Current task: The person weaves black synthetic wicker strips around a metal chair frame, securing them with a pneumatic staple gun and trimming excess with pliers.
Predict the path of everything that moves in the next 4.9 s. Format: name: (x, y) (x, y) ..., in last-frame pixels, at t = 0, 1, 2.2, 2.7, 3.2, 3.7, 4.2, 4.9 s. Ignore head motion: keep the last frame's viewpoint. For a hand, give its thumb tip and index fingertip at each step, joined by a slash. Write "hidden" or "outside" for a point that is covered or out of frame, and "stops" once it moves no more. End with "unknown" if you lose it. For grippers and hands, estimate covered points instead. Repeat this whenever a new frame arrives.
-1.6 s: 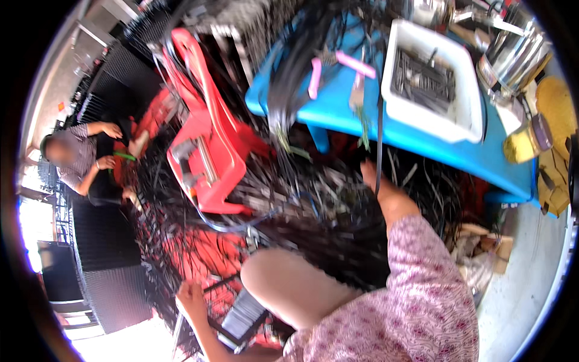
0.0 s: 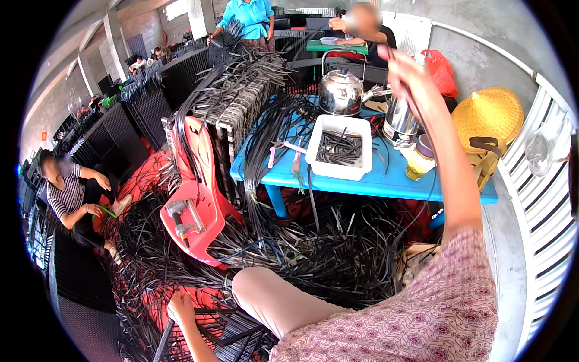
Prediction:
black metal chair frame with wicker strips: (208, 342) (210, 340) (212, 349) (211, 354) (212, 357) (214, 352) (207, 352) (209, 348)
black wicker strip: (418, 119) (394, 116) hidden hidden hidden hidden hidden hidden
right hand: (391, 61)/(377, 54) (388, 46)/(386, 45) (340, 105)/(329, 100) (288, 305)/(283, 305) (310, 302)/(307, 300) (256, 313)/(246, 288) (256, 317)/(241, 298) (256, 314)/(242, 296)

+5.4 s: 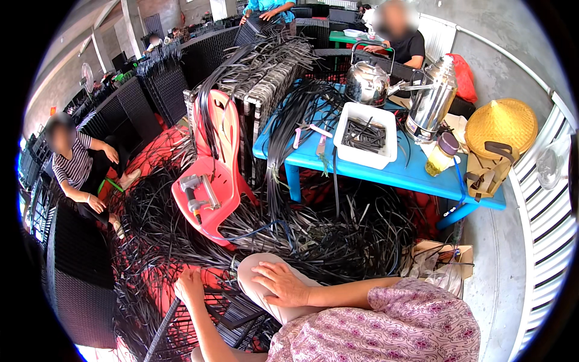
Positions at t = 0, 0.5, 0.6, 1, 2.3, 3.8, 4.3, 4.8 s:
black metal chair frame with wicker strips: (213, 332) (213, 333) (212, 334) (202, 333) (186, 360) (184, 361) (202, 342) (213, 331)

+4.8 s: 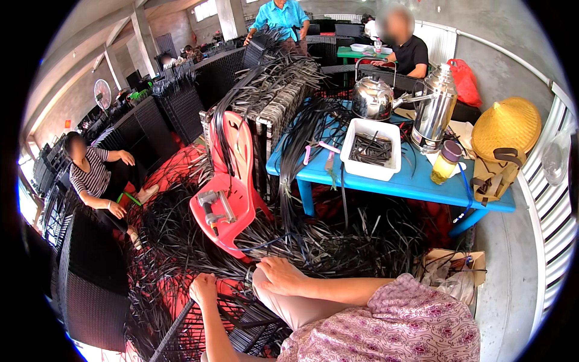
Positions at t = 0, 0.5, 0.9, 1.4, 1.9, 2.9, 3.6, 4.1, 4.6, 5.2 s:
black metal chair frame with wicker strips: (224, 335) (218, 341) (191, 359) (199, 352) (214, 338) (213, 339) (190, 359) outside (199, 356) (203, 342)

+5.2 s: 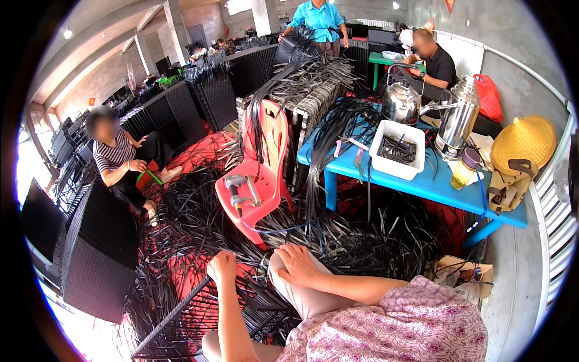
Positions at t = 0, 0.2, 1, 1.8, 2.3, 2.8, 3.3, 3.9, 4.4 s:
black metal chair frame with wicker strips: (210, 319) (211, 318) (192, 336) (198, 334) (204, 328) (206, 342) (191, 328) (204, 333) (199, 322)
left hand: (233, 254)/(230, 258) (235, 253)/(231, 257) (238, 252)/(234, 256) (237, 245)/(232, 253) (183, 273)/(180, 275) (172, 332)/(171, 331) (178, 336)/(179, 338) outside/(172, 359) outside/(212, 354)
right hand: (280, 270)/(279, 250) (280, 270)/(280, 249) (282, 270)/(280, 249) (283, 269)/(279, 249) (280, 264)/(277, 244) (264, 306)/(263, 298) (168, 258)/(174, 254) (181, 238)/(185, 243) (179, 224)/(184, 235)

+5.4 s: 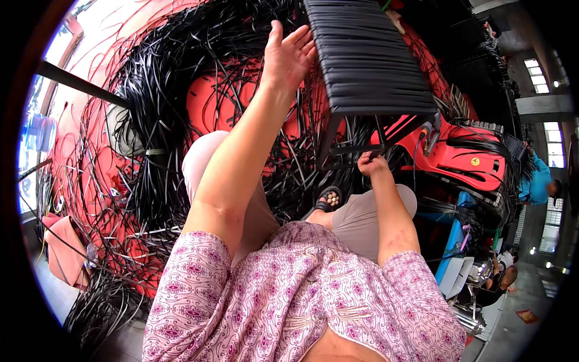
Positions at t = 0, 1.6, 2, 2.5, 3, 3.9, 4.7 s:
black metal chair frame with wicker strips: (371, 77) (361, 105) (360, 113) (365, 113) (371, 95) (345, 127) (361, 56)
left hand: (272, 21)/(309, 27) (328, 53)/(342, 73) (331, 57)/(343, 72) (330, 57)/(342, 72) (349, 79)/(347, 83) (308, 143)/(308, 136) (315, 50)/(320, 55)
right hand: (370, 150)/(371, 151) (349, 165)/(344, 168) (355, 172)/(342, 174) (376, 184)/(363, 184) (377, 176)/(364, 173) (372, 210)/(361, 203) (408, 106)/(401, 109)

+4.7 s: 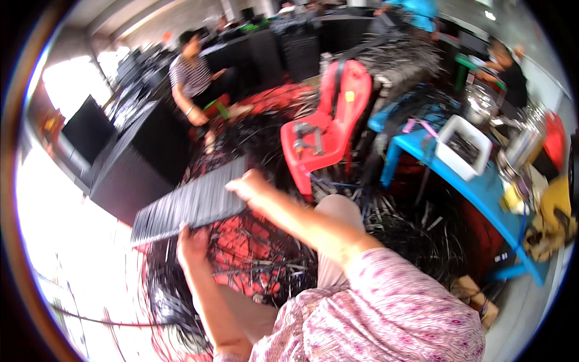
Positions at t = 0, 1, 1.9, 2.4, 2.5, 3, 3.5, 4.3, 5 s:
black metal chair frame with wicker strips: (192, 205) (228, 224) (237, 238) (230, 242) (228, 239) (229, 242) (238, 242) (236, 244) (234, 244)
left hand: (184, 225)/(190, 221) (226, 243)/(245, 240) (237, 264)/(254, 258) (239, 267)/(258, 265) (239, 262)/(258, 262) (239, 270)/(251, 268) (241, 273)/(256, 271) (290, 251)/(275, 234) (300, 250)/(280, 230)
right hand: (230, 187)/(235, 190) (271, 179)/(287, 181) (291, 194)/(304, 197) (305, 212)/(317, 211) (303, 205)/(315, 207) (294, 206)/(308, 206) (299, 214)/(311, 205) (297, 230)/(309, 206) (297, 231)/(312, 205)

